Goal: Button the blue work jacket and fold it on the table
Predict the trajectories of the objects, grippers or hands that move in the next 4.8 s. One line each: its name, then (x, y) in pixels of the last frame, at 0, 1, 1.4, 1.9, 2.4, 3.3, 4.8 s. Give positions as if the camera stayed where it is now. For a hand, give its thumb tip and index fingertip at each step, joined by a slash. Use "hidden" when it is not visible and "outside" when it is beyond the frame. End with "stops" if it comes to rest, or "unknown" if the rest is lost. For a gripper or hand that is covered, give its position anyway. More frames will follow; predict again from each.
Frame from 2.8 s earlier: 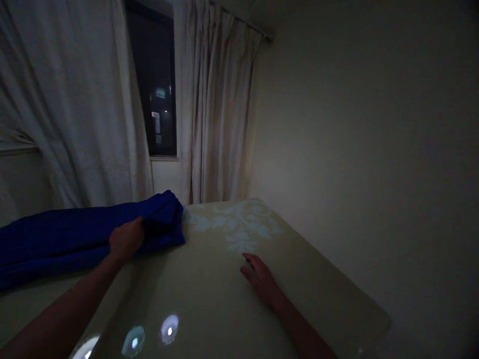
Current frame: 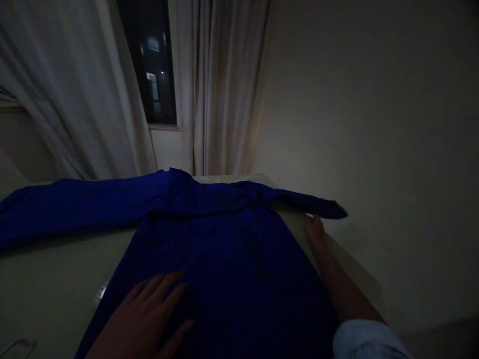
blue work jacket with reflective stripes: (221, 264) (218, 259) (211, 251) (216, 248) (215, 246) (210, 243) (214, 242)
right hand: (307, 212)/(308, 208) (293, 217)/(294, 212) (224, 196)/(231, 189) (219, 165)/(221, 164) (222, 202)/(224, 199) (215, 188)/(219, 187) (206, 202)/(209, 203)

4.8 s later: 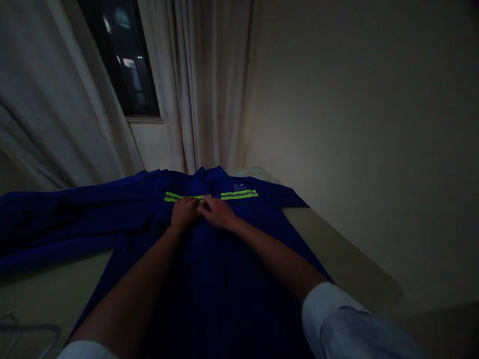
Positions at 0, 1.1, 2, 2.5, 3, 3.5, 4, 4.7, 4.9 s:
blue work jacket with reflective stripes: (211, 254) (221, 277) (225, 265) (221, 256) (223, 256) (225, 258) (225, 269) (222, 269) (221, 274)
left hand: (200, 204)/(198, 207) outside/(220, 352) (208, 245)/(204, 227) (209, 244)/(205, 226) (210, 244)/(206, 226) (210, 244)/(207, 226) (212, 243)/(212, 228) (216, 228)/(219, 217) (215, 227)/(220, 214)
right hand: (197, 209)/(200, 209) outside (218, 217)/(223, 213) (213, 201)/(215, 199) (216, 197)/(216, 197) (219, 207)/(219, 207) (225, 221)/(224, 221) (222, 227)/(221, 225) (228, 257)/(228, 258)

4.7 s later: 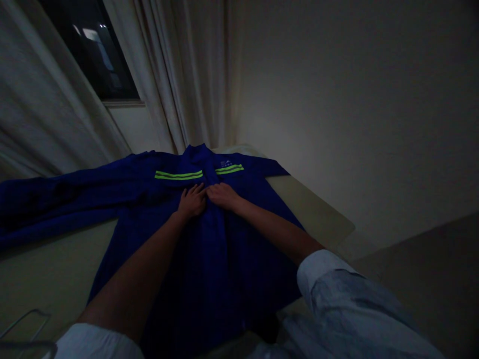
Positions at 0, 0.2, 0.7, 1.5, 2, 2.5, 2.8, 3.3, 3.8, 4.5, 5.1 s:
left hand: (205, 196)/(209, 188) (205, 196)/(209, 186) (204, 198)/(208, 190) (231, 326)/(240, 309) (223, 322)/(231, 302) (227, 324)/(235, 310) (227, 329)/(236, 320) (227, 339)/(237, 329) (234, 355)/(243, 345) outside/(244, 347) (243, 349)/(247, 336)
right hand: (210, 194)/(210, 194) (215, 215)/(216, 217) (250, 321)/(253, 322) (244, 334)/(242, 316) (250, 325)/(247, 322) (249, 329)/(244, 324) (245, 322)/(240, 326) (243, 332)/(243, 328) (244, 323)/(238, 321) (245, 328)/(244, 323) (246, 320)/(245, 307)

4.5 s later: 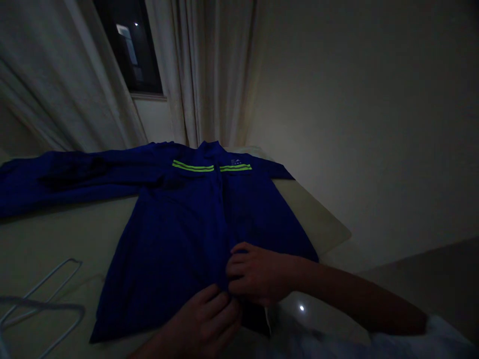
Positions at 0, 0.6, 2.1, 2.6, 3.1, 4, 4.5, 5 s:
right hand: (243, 298)/(243, 294) (244, 293)/(244, 283) (227, 180)/(226, 181) (221, 158)/(220, 159) (213, 172)/(216, 166) (242, 295)/(235, 294) (239, 295)/(238, 282) unknown

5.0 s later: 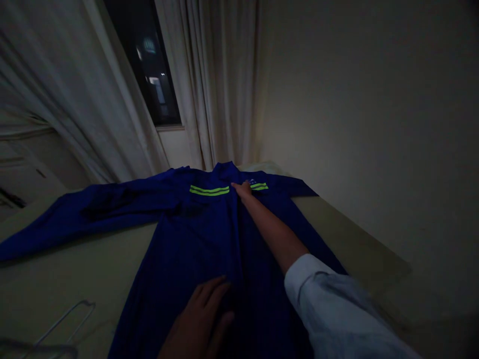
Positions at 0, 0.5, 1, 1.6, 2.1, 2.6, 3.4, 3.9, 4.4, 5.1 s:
left hand: (226, 313)/(229, 284) (185, 276)/(182, 252) (187, 277)/(184, 249) stops

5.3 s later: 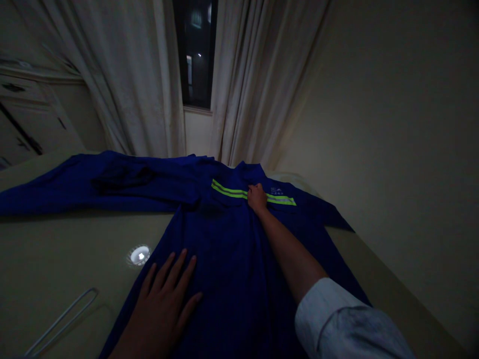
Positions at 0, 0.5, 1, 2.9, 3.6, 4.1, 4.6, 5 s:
blue work jacket with reflective stripes: (247, 254) (247, 255) (248, 255) (247, 249) (243, 254) (252, 281) (255, 290) (251, 274)
left hand: (197, 293)/(196, 260) (197, 293)/(196, 260) (197, 293)/(196, 260) (196, 290)/(197, 258) (194, 291)/(193, 260) outside/(176, 319) (165, 235)/(156, 219) (147, 182)/(125, 180)
right hand: (250, 190)/(248, 187) (249, 191)/(247, 189) (247, 192)/(247, 190) (254, 175)/(259, 169) (257, 204)/(255, 195) outside/(262, 297) (267, 345)/(262, 283) (266, 333)/(260, 284)

